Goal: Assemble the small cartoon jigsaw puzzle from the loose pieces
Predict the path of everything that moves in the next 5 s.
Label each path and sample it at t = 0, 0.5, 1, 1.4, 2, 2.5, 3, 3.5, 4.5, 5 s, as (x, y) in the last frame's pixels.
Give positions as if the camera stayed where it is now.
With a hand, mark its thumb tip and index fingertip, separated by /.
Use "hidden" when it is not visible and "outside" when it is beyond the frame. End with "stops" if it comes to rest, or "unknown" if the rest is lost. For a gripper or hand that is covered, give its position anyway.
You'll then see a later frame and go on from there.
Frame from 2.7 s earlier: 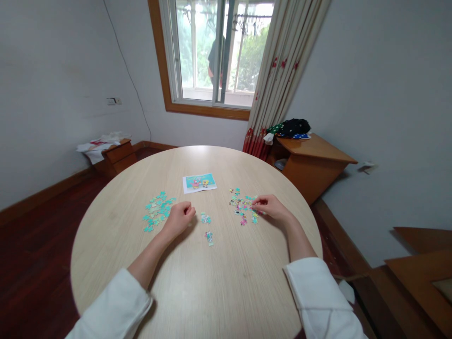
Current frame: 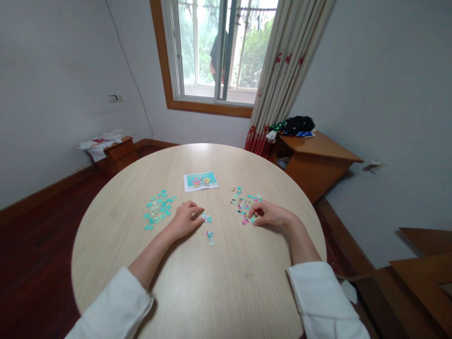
teal puzzle piece: hidden (252, 211) (228, 203) (209, 214) (209, 211) (209, 211) (208, 209) (208, 208) (208, 213) (208, 214)
left hand: (204, 218)/(205, 212) (203, 219)/(205, 214) (203, 208)/(203, 213) (213, 215)/(210, 219) (210, 210)/(207, 215) (209, 210)/(206, 217) (207, 208)/(203, 216) (207, 208)/(204, 216) (204, 220)/(202, 218) (204, 220)/(206, 217)
right hand: (255, 224)/(248, 219) (254, 224)/(252, 220) (225, 206)/(225, 207) (207, 219)/(209, 215) (210, 211)/(209, 206) (210, 212)/(209, 209) (211, 210)/(208, 206) (209, 213)/(206, 206) (210, 216)/(208, 213) (210, 216)/(208, 213)

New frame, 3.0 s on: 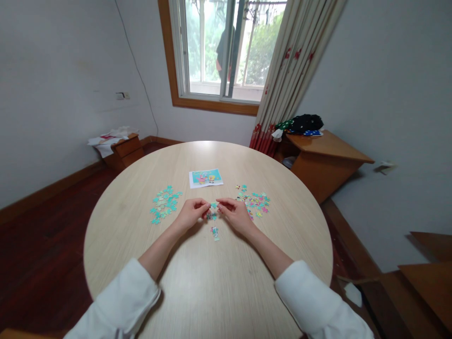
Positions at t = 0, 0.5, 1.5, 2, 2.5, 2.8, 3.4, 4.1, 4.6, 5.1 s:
left hand: (213, 204)/(209, 211) (213, 204)/(209, 212) (210, 216)/(208, 214) (209, 216)/(211, 213) (209, 216)/(212, 213) (209, 216)/(211, 213) (210, 216)/(211, 214) (200, 210)/(209, 211) stops
right hand: (217, 206)/(214, 202) (215, 209)/(212, 202) (215, 212)/(214, 209) (215, 213)/(213, 209) (214, 213)/(213, 209) (215, 211)/(212, 209) (223, 208)/(215, 211) (222, 211)/(214, 214) stops

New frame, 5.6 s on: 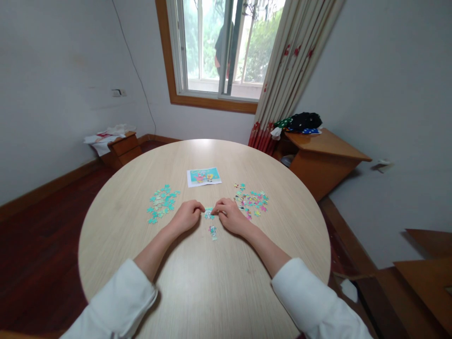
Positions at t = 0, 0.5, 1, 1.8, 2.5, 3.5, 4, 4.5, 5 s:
right hand: (220, 212)/(211, 216) (220, 212)/(211, 216) (220, 210)/(211, 213) (268, 189)/(261, 187) (274, 192)/(267, 190) (268, 192)/(262, 191) (265, 193)/(259, 192) stops

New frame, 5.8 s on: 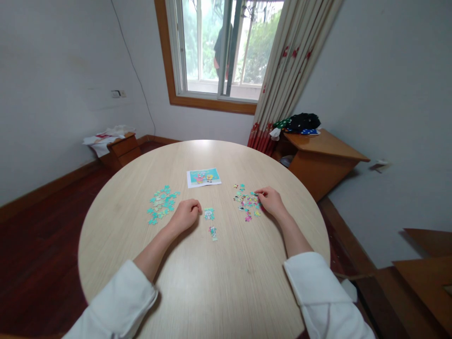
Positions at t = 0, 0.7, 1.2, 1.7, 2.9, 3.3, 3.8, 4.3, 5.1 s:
black and white puzzle piece: (242, 208) (242, 208) (242, 208) (242, 208) (242, 208) (239, 208) (240, 207) (240, 208) (228, 200)
left hand: (194, 209)/(200, 214) (194, 209)/(200, 214) (192, 208)/(198, 212) (190, 211)/(194, 213) (190, 210)/(194, 213) (191, 211)/(195, 213) (191, 211)/(195, 213) (191, 211)/(195, 213) (205, 206)/(208, 207)
right hand: (260, 194)/(254, 194) (259, 191)/(256, 191) (269, 193)/(265, 194) (266, 195)/(264, 193) (240, 211)/(239, 208) (238, 212)/(236, 207) (238, 213)/(238, 209) (238, 213)/(238, 209) (224, 205)/(225, 196)

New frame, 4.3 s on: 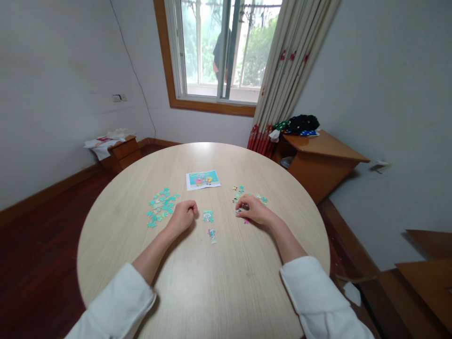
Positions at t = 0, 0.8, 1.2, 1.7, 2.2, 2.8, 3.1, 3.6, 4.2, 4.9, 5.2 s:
black and white puzzle piece: (239, 210) (226, 203) (214, 209) (212, 211) (208, 211) (209, 212) (208, 216) (203, 225) (205, 234) (207, 236) (209, 235)
left hand: (189, 213)/(193, 215) (203, 208)/(206, 209) (214, 209)/(212, 217) (212, 210)/(209, 217) (209, 208)/(203, 215) (209, 209)/(204, 218) (207, 213)/(202, 221) (206, 222)/(199, 228) (211, 234)/(202, 239) (214, 236)/(202, 241) (214, 232)/(205, 239)
right hand: (237, 215)/(237, 211) (222, 207)/(223, 198) (213, 212)/(213, 202) (210, 217)/(208, 204) (211, 217)/(208, 209) (211, 216)/(209, 211) (211, 219)/(209, 214) (214, 247)/(208, 232) (212, 242)/(209, 229) stops

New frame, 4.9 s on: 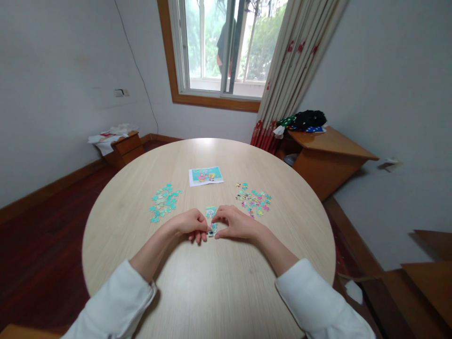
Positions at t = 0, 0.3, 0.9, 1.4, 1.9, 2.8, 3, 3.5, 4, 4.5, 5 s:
black and white puzzle piece: (210, 233) (212, 231) (220, 222) (221, 230) (220, 230) (220, 229) (220, 230) (220, 230) (221, 233) stops
left hand: (217, 232)/(206, 237) (218, 228)/(208, 235) (216, 218)/(209, 224) (215, 227)/(206, 227) (213, 228)/(205, 228) (213, 228)/(205, 227) (212, 221)/(203, 223) (207, 208)/(199, 212) (205, 205)/(197, 210) (204, 198)/(195, 206) (201, 193)/(200, 199)
right hand: (215, 239)/(212, 226) (214, 238)/(211, 224) (217, 221)/(220, 225) (219, 228)/(220, 223) (220, 228)/(222, 227) (219, 228)/(222, 228) (220, 223)/(224, 222) (220, 237)/(215, 225) (222, 240)/(214, 228) (219, 222)/(218, 221) (251, 188)/(245, 187)

